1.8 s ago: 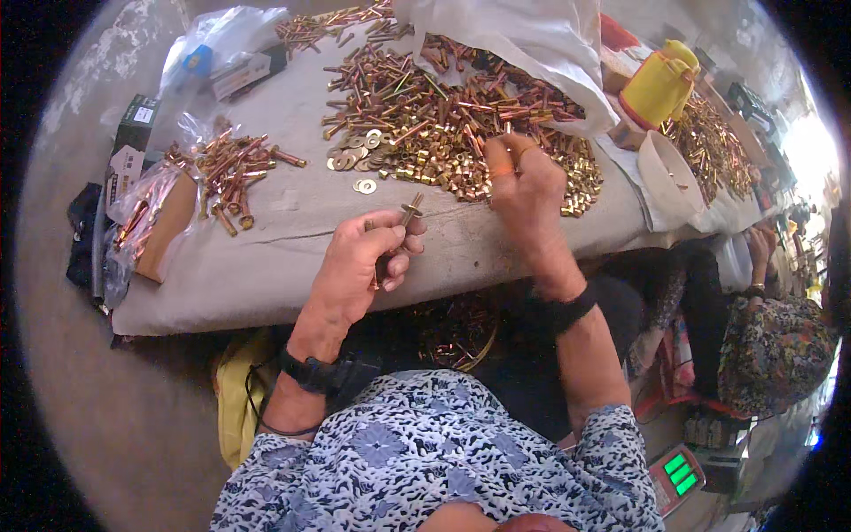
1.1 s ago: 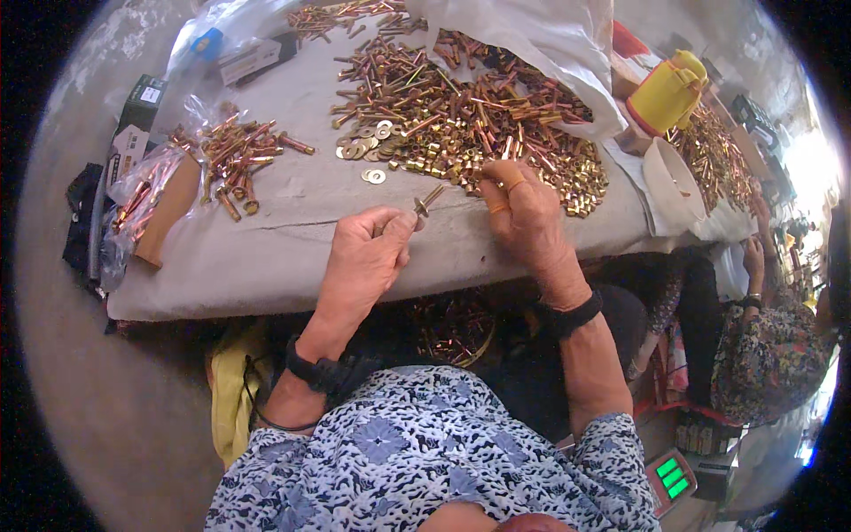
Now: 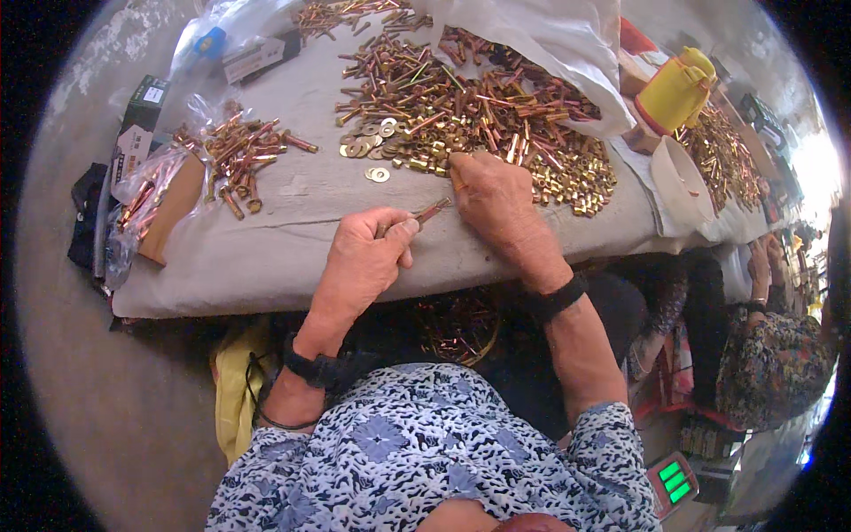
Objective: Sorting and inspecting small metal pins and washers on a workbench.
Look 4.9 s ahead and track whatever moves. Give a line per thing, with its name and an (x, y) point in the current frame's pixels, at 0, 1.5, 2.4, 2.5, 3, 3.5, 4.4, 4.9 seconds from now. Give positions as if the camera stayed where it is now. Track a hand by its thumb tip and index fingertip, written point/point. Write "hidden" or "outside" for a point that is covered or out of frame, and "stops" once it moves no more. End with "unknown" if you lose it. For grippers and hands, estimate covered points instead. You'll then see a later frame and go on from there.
brass bolt with washer: (420, 218) (437, 225) (443, 224) (442, 228) (456, 230) (400, 182) (438, 218) (440, 223)
copper-colored metal sleeve: (428, 213) (443, 223) (451, 221) (452, 225) (465, 227) (403, 176) (448, 216) (449, 221)
small brass cone nut: (452, 162) (462, 212) (471, 211) (468, 217) (487, 218) (412, 155) (468, 205) (469, 210)
left hand: (415, 223)/(419, 232) (426, 233)/(427, 242) (436, 232)/(433, 239) (438, 235)/(435, 242) (444, 239)/(443, 246) (400, 196)/(407, 203) (432, 224)/(436, 226) (432, 227)/(437, 233)
right hand: (456, 173)/(461, 165) (469, 220)/(462, 205) (477, 204)/(481, 221) (475, 210)/(482, 217) (487, 198)/(489, 205) (544, 203)/(498, 170) (477, 198)/(479, 205) (477, 206)/(488, 215)

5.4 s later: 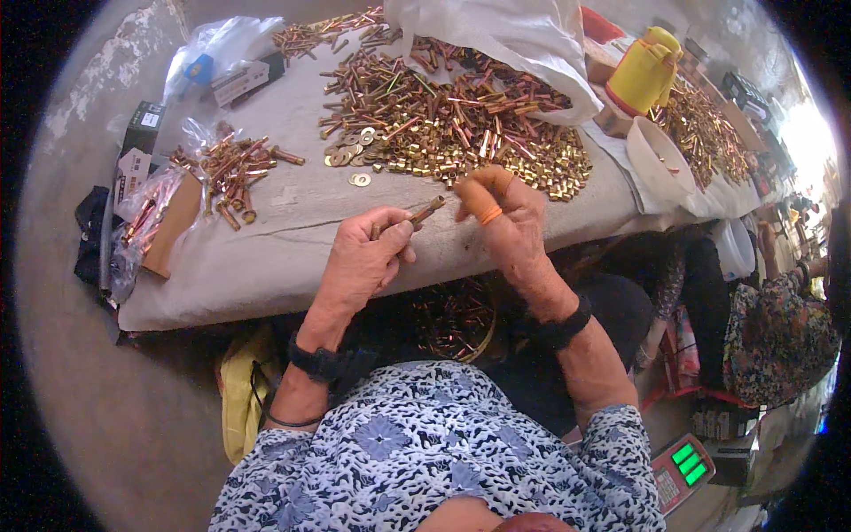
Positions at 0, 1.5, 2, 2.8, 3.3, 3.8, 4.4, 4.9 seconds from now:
brass bolt: hidden hidden hidden (394, 207) (408, 209) (409, 211) (434, 224) (437, 226)
flat brass washer: hidden (371, 153) (378, 190) (398, 204) (407, 209) (407, 212) (432, 226) (436, 229)
copper-colored metal sleeve: hidden hidden hidden hidden hidden (492, 146) (463, 187) (467, 194)
left hand: (409, 224)/(417, 228) (228, 170)/(230, 175) (359, 202)/(372, 214) (382, 194)/(400, 201) (399, 196)/(408, 212) (402, 207)/(412, 219) (427, 218)/(436, 230) (430, 221)/(439, 234)
right hand: (457, 200)/(458, 195) (384, 180)/(379, 164) (389, 192)/(393, 187) (411, 220)/(401, 200) (456, 189)/(451, 165) (485, 166)/(491, 153) (475, 183)/(467, 168) (479, 186)/(481, 180)

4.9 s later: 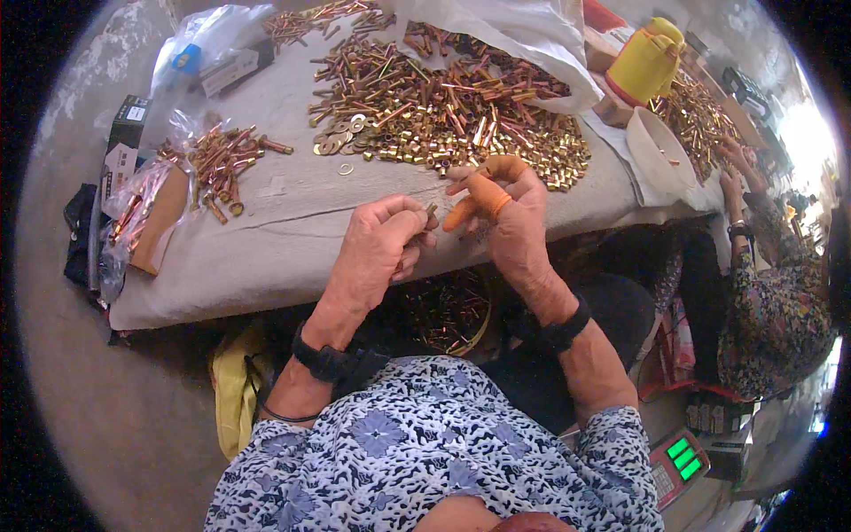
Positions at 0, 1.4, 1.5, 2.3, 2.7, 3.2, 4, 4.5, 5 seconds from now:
brass bolt: (429, 217) (433, 228) (434, 228) (441, 238) (423, 255) (457, 234) (435, 221) (445, 228) (443, 227)
flat brass washer: (428, 219) (427, 234) (428, 234) (437, 240) hidden hidden hidden hidden hidden
copper-colored metal sleeve: (460, 184) (448, 218) (449, 218) (451, 232) (458, 231) (467, 231) (442, 216) (451, 222) (452, 224)
small brass cone nut: hidden hidden hidden hidden hidden hidden (516, 176) (468, 213) (472, 217)
left hand: (421, 211)/(431, 225) (423, 233)/(425, 243) (424, 234)/(426, 243) (434, 236)/(436, 245) (416, 183)/(448, 199) (452, 235)/(454, 239) (427, 225)/(435, 238) (441, 229)/(442, 245) (434, 232)/(434, 241)
right hand: (474, 175)/(475, 168) (467, 217)/(460, 200) (467, 216)/(461, 201) (464, 225)/(457, 205) (438, 241)/(436, 210) (478, 213)/(471, 210) (513, 181)/(519, 175) (486, 217)/(474, 205) (475, 210)/(478, 210)

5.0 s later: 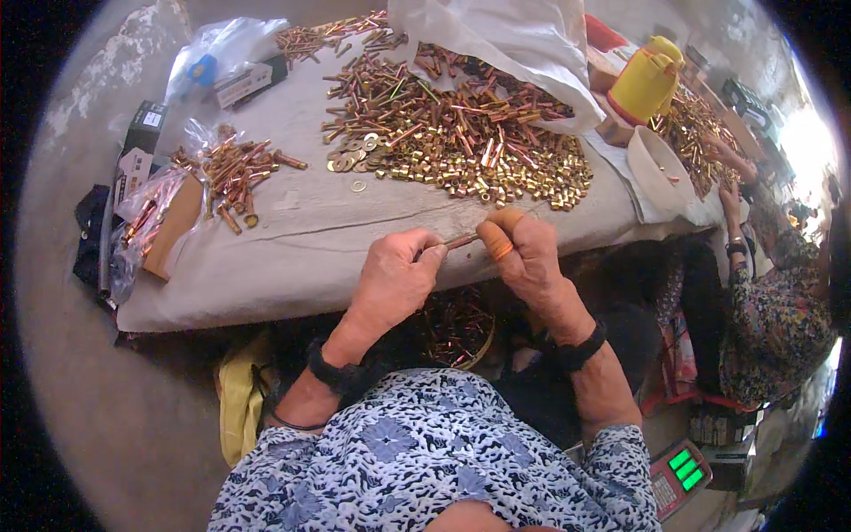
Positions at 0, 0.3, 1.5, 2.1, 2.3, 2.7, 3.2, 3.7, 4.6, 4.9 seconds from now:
brass bolt: (451, 245) (449, 243) (423, 216) (429, 228) (402, 221) hidden hidden hidden hidden hidden
copper-colored metal sleeve: (460, 242) (458, 239) (427, 209) (434, 222) (407, 215) hidden hidden hidden hidden hidden
small brass cone nut: (479, 235) (478, 233) (437, 196) (449, 211) (421, 203) hidden hidden hidden hidden hidden
left hand: (443, 249)/(442, 257) (442, 246)/(441, 253) (418, 221)/(427, 228) (421, 234)/(430, 244) (391, 226)/(399, 234) (229, 116)/(209, 105) (367, 138)/(352, 110) (359, 135)/(352, 118) (353, 137)/(348, 124) (365, 116)/(354, 109)
right hand: (482, 228)/(485, 228) (483, 222)/(486, 235) (504, 214)/(483, 204) (475, 216)/(480, 226) (467, 224)/(468, 210) (447, 248)/(449, 240) (449, 258)/(447, 248) (448, 262)/(450, 253) (443, 259)/(439, 247) (443, 260)/(440, 247)

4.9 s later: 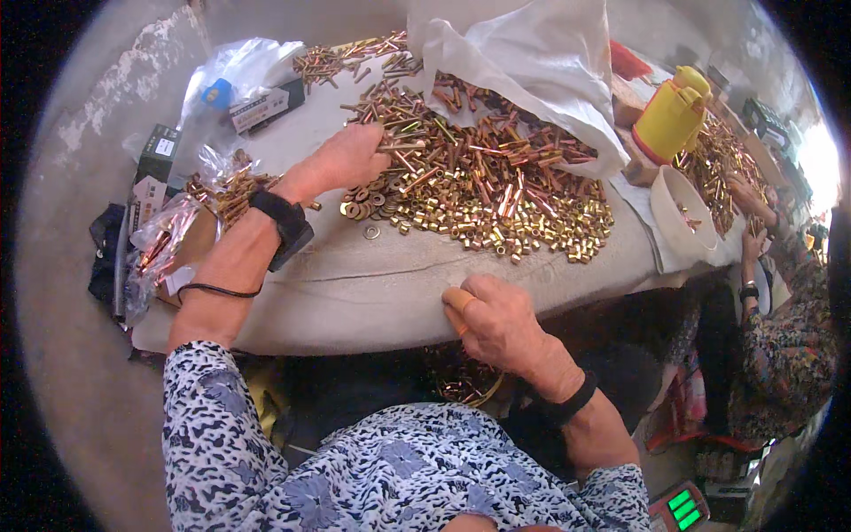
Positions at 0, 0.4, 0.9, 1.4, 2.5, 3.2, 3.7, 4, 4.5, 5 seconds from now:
bunch of brass bolts: (383, 140) (399, 146) (438, 214) (444, 227) (472, 217) (463, 232) (475, 261) (489, 265) (480, 262) (484, 306)
left hand: (383, 153)/(372, 144) (413, 138)/(410, 146) (440, 191)/(454, 192) (443, 201)/(454, 197) (448, 196)/(481, 191) (487, 229)/(488, 224) (511, 282)/(507, 279) (519, 295)/(514, 291) (490, 252)/(500, 251) (508, 289)/(516, 286)
right hand: (457, 311)/(453, 299) (463, 295)/(464, 278) (450, 282)/(455, 264) (454, 275)/(463, 265) (492, 248)/(486, 246) (484, 272)/(500, 268) (488, 253)/(491, 238) (498, 254)/(499, 248) (506, 259)/(513, 243) (495, 254)/(492, 243)

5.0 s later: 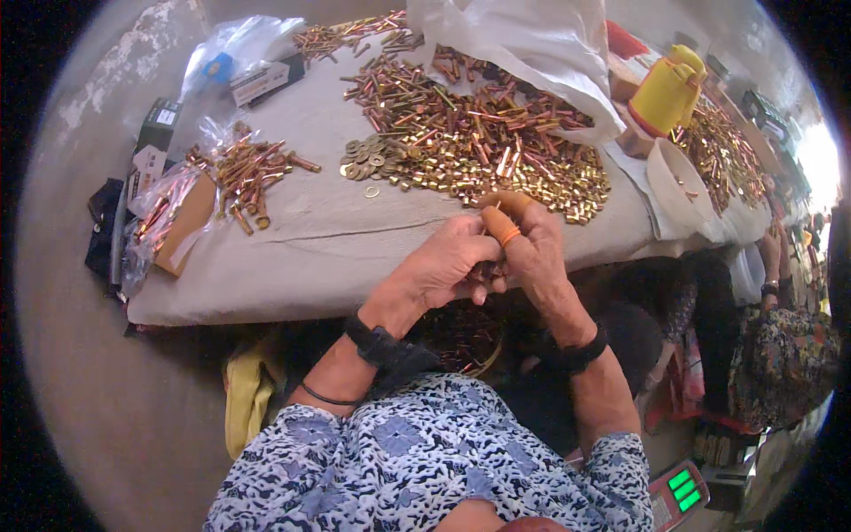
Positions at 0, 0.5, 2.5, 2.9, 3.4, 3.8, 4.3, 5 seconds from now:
bunch of brass bolts: (481, 263) (428, 224) (362, 214) (369, 210) (377, 212) (386, 217) (392, 221) (376, 216)
copper-colored metal sleeve: hidden hidden hidden (485, 142) (480, 142) (464, 150) (455, 182) (410, 227)
left hand: (505, 246)/(513, 244) (456, 233)/(444, 231) (379, 219)/(380, 218) (391, 214)/(389, 211) (397, 216)/(394, 217) (406, 226)/(403, 225) (412, 233)/(410, 230) (400, 213)/(402, 220)
right hand: (492, 209)/(489, 202) (500, 190)/(492, 184) (432, 192)/(434, 173) (489, 157)/(499, 160) (475, 155)/(490, 156) (466, 163)/(470, 143) (453, 184)/(452, 163) (421, 220)/(430, 218)

